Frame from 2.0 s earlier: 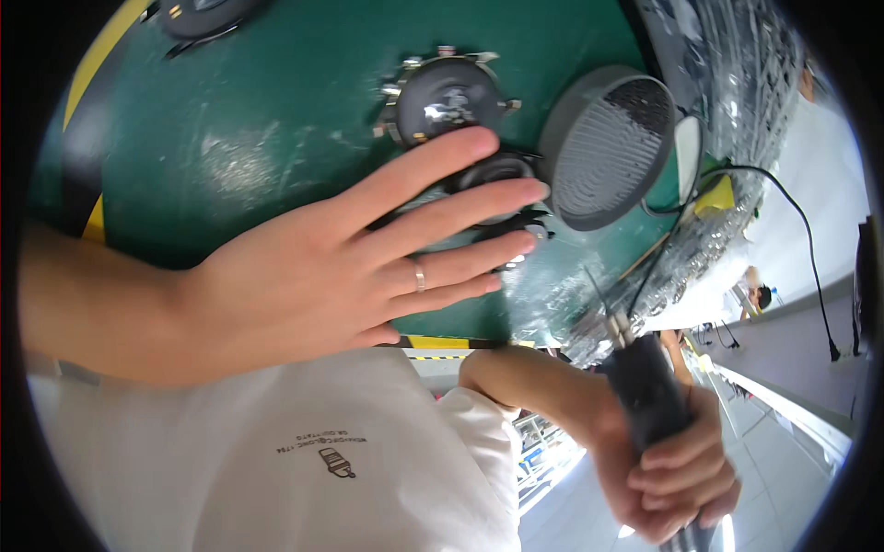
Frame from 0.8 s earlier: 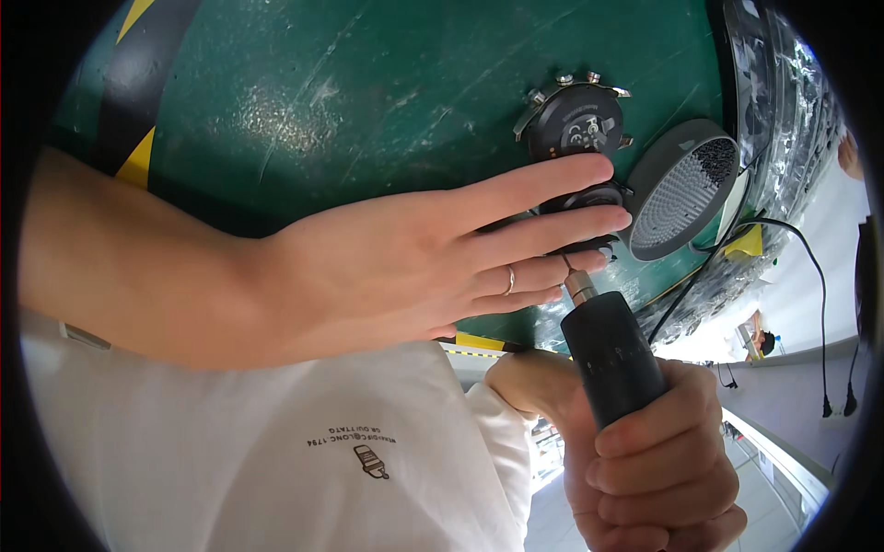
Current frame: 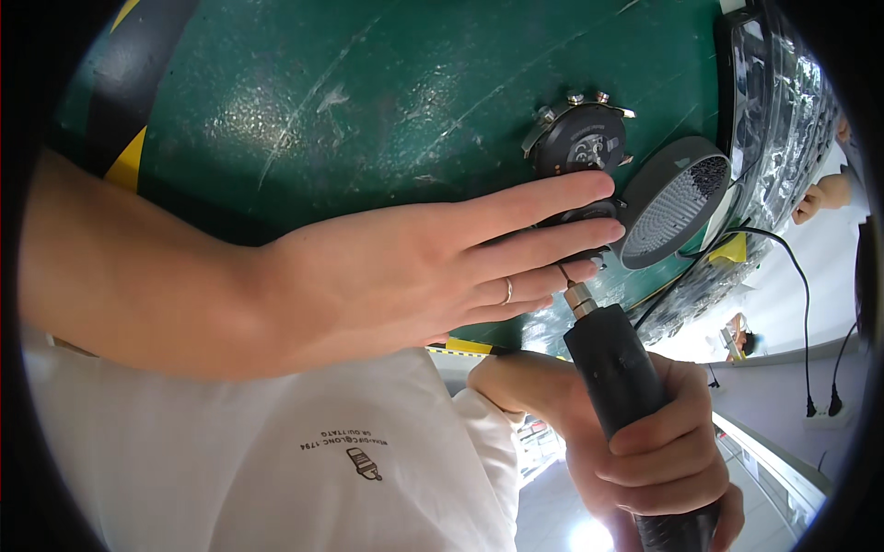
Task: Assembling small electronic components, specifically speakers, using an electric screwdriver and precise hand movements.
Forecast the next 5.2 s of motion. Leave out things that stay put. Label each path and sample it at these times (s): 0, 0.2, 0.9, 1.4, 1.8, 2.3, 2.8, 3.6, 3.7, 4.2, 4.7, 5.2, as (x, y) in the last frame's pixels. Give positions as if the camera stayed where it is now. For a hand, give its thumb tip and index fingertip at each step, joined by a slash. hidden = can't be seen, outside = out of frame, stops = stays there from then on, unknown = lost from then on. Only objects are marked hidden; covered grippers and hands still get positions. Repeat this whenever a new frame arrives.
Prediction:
black electric screwdriver: (635, 421) (629, 421) (627, 422) (683, 422) (686, 406) (688, 399) (669, 474) (649, 412) (649, 412) (647, 426) (667, 422) (609, 368)
left hand: (465, 289)/(559, 274) (459, 283)/(540, 270) (458, 287)/(543, 273) (431, 318)/(524, 279) (431, 322)/(536, 284) (429, 326)/(537, 287) unknown
right hand: (610, 496)/(624, 489) (558, 482)/(603, 481) outside (690, 528)/(739, 472) (695, 504)/(752, 452) (697, 506)/(750, 442) outside outside outside outside (696, 469)/(704, 459) (631, 365)/(636, 351)

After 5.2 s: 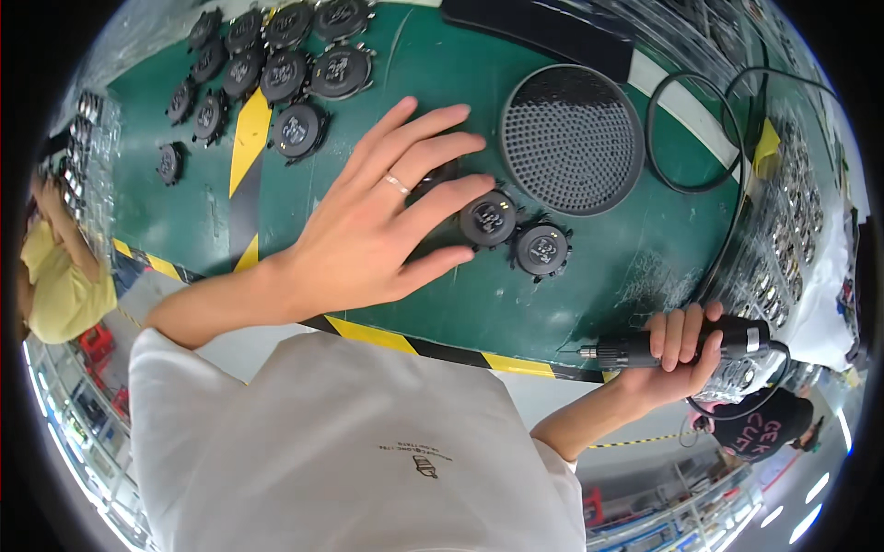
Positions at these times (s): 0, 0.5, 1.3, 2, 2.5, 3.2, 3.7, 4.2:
black electric screwdriver: (677, 345) (678, 287) (673, 252) stops
black watch case: (488, 218) (488, 218) (460, 308) (520, 299) (530, 309) (539, 298) (499, 293) (473, 301)
left hand: (453, 258)/(481, 195) (440, 280)/(469, 252) (427, 305)/(451, 306) (475, 305)/(496, 258) (487, 311)/(503, 267) (490, 312)/(499, 263) (485, 300)/(494, 265) (469, 312)/(476, 267)
right hand: (720, 338)/(718, 318) (659, 273)/(696, 253) (721, 280)/(730, 261) (602, 345)/(618, 313) (530, 330)/(559, 297) (541, 319)/(559, 296) (601, 298)/(603, 284) (700, 267)/(710, 257)

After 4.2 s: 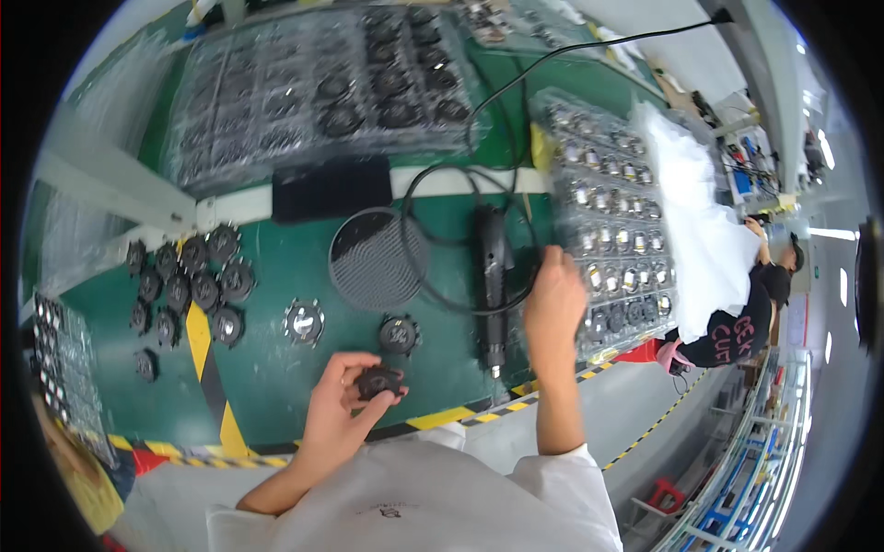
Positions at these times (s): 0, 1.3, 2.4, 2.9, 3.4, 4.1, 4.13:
black watch case: (378, 384) (358, 399) (361, 405) (362, 411) (363, 412) (353, 403) (353, 403)
thin wooden stick: (530, 228) (422, 383) (401, 398) (386, 398) (391, 394) (412, 396) (412, 396)
left hand: (386, 395)/(375, 364) (376, 409)/(351, 374) (381, 408)/(355, 378) (373, 418)/(351, 383) (372, 419)/(351, 386) (368, 411)/(337, 377) (367, 411)/(337, 376)
right hand: (548, 268)/(552, 255) (425, 397)/(429, 377) (408, 408)/(408, 389) (397, 418)/(409, 400) (402, 418)/(411, 399) (397, 416)/(405, 394) (400, 413)/(405, 391)

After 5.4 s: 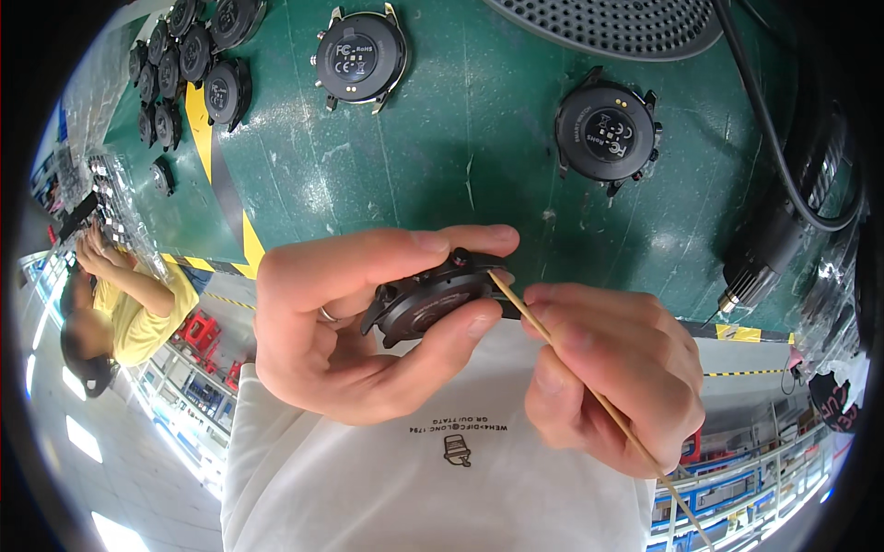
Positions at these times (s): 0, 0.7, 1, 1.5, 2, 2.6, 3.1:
black watch case: (435, 298) (434, 300) (451, 305) (372, 210) (346, 185) (371, 160) (318, 185)
thin wooden stick: (605, 406) (596, 409) (628, 411) (578, 247) (506, 110) (476, 81) (372, 83)
left hand: (469, 306)/(401, 229) (473, 311)/(407, 232) (495, 326)/(432, 242) (444, 202)/(411, 174) (408, 194)/(386, 121) (424, 185)/(409, 127) (366, 180)/(338, 119)
right hand: (544, 340)/(584, 321) (552, 380)/(572, 346) (619, 422)/(600, 368) (585, 236)/(570, 161) (522, 100)/outside (474, 44)/outside (398, 116)/outside

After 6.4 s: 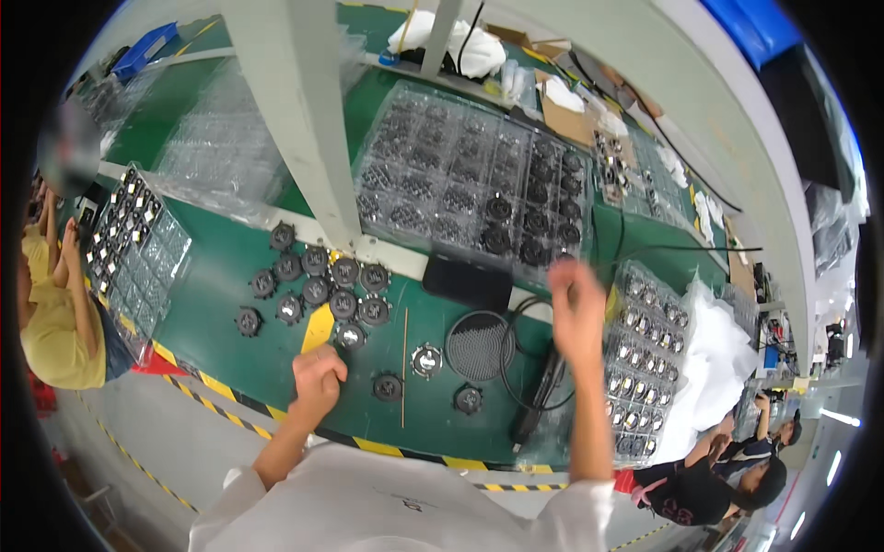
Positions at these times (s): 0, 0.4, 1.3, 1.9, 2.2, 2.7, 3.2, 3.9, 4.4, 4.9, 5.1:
black watch case: (387, 388) (387, 388) (399, 389) (389, 397) (387, 399) (378, 401) (371, 436) (363, 434) (389, 398) (411, 357) (414, 361)
metal tweezers: hidden hidden (598, 382) (495, 454) (474, 446) (472, 430) (452, 426) (433, 419) (419, 409) (437, 419) (437, 419)
left hand: (332, 367)/(338, 376) (339, 366)/(343, 372) (405, 401)/(408, 380) (390, 417)/(407, 409) (384, 420)/(414, 406) (375, 423)/(387, 398) (376, 449)/(382, 431) (378, 453)/(386, 441) (401, 424)/(389, 370) (413, 348)/(418, 359) (420, 347)/(426, 362)
right hand: (563, 296)/(556, 294) (537, 84)/(545, 79) (643, 373)/(641, 380) (469, 455)/(484, 450) (447, 448)/(479, 433) (453, 437)/(463, 431) (439, 441)/(439, 435) (426, 439)/(422, 422) (418, 428)/(409, 400) (551, 417)/(545, 407) (546, 412)/(541, 403)

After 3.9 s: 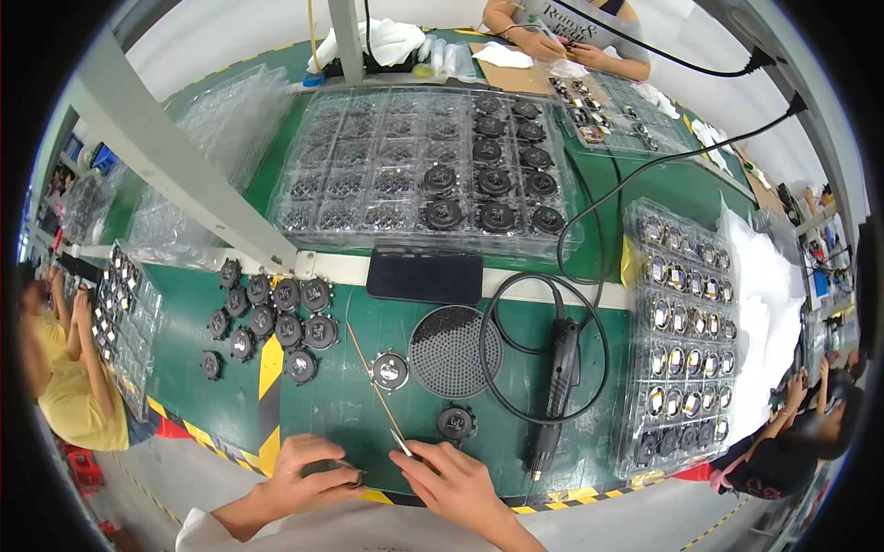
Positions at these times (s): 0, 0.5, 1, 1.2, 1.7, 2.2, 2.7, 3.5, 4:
black electric screwdriver: (557, 393) (557, 393) (557, 393) (557, 393) (557, 393) (558, 394) (638, 362) (604, 463) (598, 462)
black watch case: (336, 472) (332, 425) (349, 373) (361, 379) (380, 403) (372, 401) (370, 393) (366, 378) (367, 382)
metal tweezers: (405, 447) (386, 435) (405, 444) stops
left hand: (362, 492)/(361, 478) (350, 455)/(334, 393) (340, 359)/(374, 377) (360, 359)/(385, 379) (387, 401)/(397, 405) (385, 397)/(393, 405) (381, 387)/(393, 395) (369, 370)/(388, 376) (369, 368)/(387, 378)
right hand: (416, 471)/(400, 452) (404, 460)/(381, 428) (571, 419)/(557, 408) (564, 413)/(552, 404) (562, 420)/(552, 410) (548, 380)/(591, 345) (690, 339)/(668, 290) (590, 475)/(644, 429) (568, 476)/(598, 394)

